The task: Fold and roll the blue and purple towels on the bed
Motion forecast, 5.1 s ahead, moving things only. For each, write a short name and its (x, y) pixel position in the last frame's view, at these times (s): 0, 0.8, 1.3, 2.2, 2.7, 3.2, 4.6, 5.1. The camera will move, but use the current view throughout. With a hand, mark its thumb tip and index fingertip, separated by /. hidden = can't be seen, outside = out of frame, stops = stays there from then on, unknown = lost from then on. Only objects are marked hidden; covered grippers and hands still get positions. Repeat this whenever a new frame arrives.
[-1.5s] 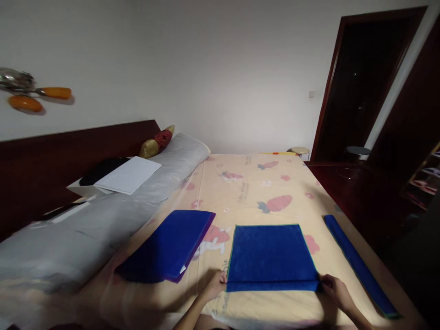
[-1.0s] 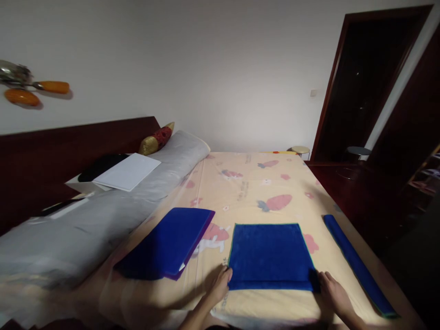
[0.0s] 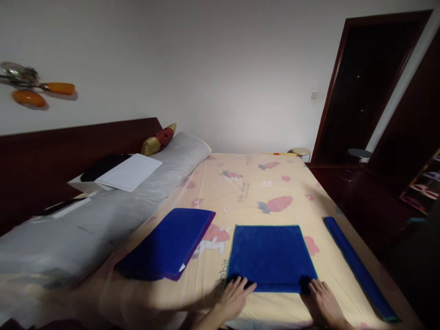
blue towel with green trim: (270, 258) (271, 260) (271, 261) (270, 260) (270, 259) (269, 268) stops
left hand: (243, 300)/(254, 285) (248, 306)/(257, 287) (244, 298)/(250, 285) (229, 285)/(237, 276) (225, 284)/(234, 283) (222, 297)/(225, 298) (249, 305)/(253, 298) (231, 295)/(231, 290)
right hand: (315, 293)/(307, 287) (301, 315)/(291, 293) (307, 303)/(299, 283) unknown

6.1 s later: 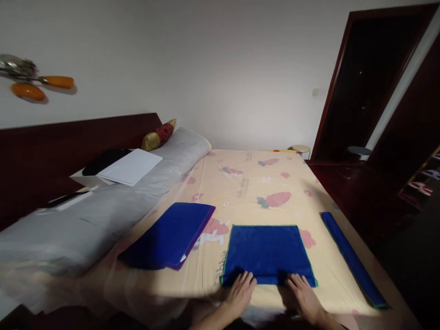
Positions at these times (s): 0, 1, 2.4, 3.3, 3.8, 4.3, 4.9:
left hand: (246, 294)/(258, 281) (228, 282)/(234, 275) (245, 274)/(248, 258) (262, 291)/(268, 276) (240, 282)/(250, 276) (225, 284)/(235, 277) (224, 278)/(230, 273)
right hand: (297, 301)/(284, 282) (312, 291)/(305, 274) (288, 275)/(286, 264) (274, 287)/(268, 279) (299, 284)/(291, 275) (303, 280)/(298, 276) (303, 274)/(301, 274)

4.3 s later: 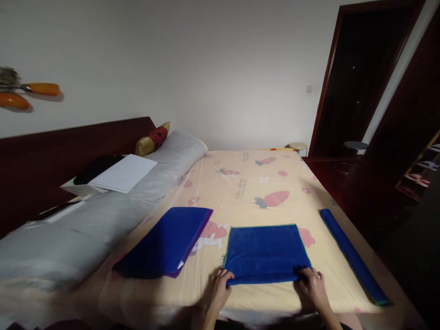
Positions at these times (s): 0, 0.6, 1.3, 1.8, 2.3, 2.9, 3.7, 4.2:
left hand: (224, 289)/(234, 281) (223, 282)/(229, 277) (250, 281)/(255, 266) (261, 280)/(266, 264) (250, 276)/(255, 263) (239, 286)/(250, 273) (237, 269)/(242, 267) (232, 271)/(232, 266)
right hand: (303, 281)/(298, 276) (303, 274)/(301, 274) (281, 280)/(275, 268) (271, 280)/(267, 266) (286, 277)/(279, 265) (297, 283)/(289, 271) (294, 264)/(293, 260) (295, 261)/(296, 261)

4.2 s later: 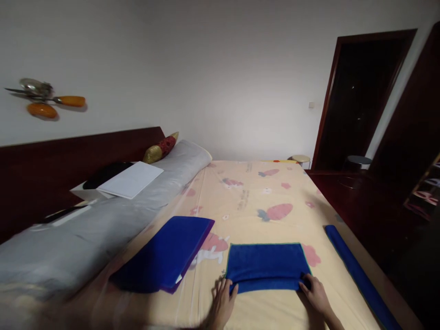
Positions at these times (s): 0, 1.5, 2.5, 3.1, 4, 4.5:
left hand: (233, 290)/(234, 285) (237, 284)/(238, 269) (240, 284)/(248, 280) (262, 287)/(265, 272) (246, 275)/(246, 262) (239, 273)/(238, 260)
right hand: (301, 283)/(302, 283) (300, 286)/(295, 274) (297, 284)/(293, 279) (275, 287)/(273, 273) (288, 276)/(287, 264) (294, 276)/(295, 262)

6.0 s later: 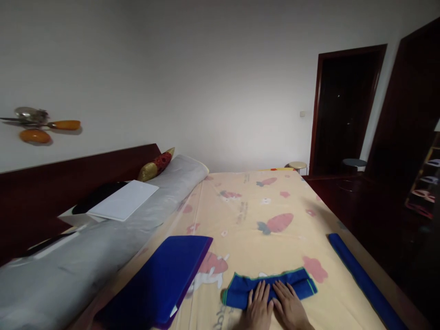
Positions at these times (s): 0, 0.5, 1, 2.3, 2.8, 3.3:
left hand: (271, 303)/(270, 285) (270, 300)/(270, 282) (232, 308)/(240, 286) (234, 293)/(238, 288) (242, 294)/(240, 276) (243, 295)/(248, 272)
right hand: (275, 303)/(271, 287) (274, 300)/(271, 283) (301, 302)/(296, 287) (297, 287)/(292, 281) (289, 288)/(286, 270) (286, 288)/(277, 268)

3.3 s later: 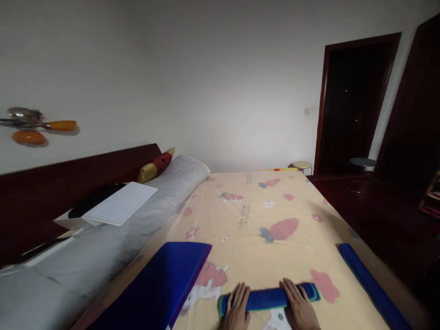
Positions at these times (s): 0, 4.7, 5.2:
blue towel with green trim: (268, 299) outside outside
blue towel with white tag: (156, 289) (149, 292) (218, 299)
left hand: (243, 315)/(249, 287) (148, 306)/(148, 322) (209, 274)/(212, 270)

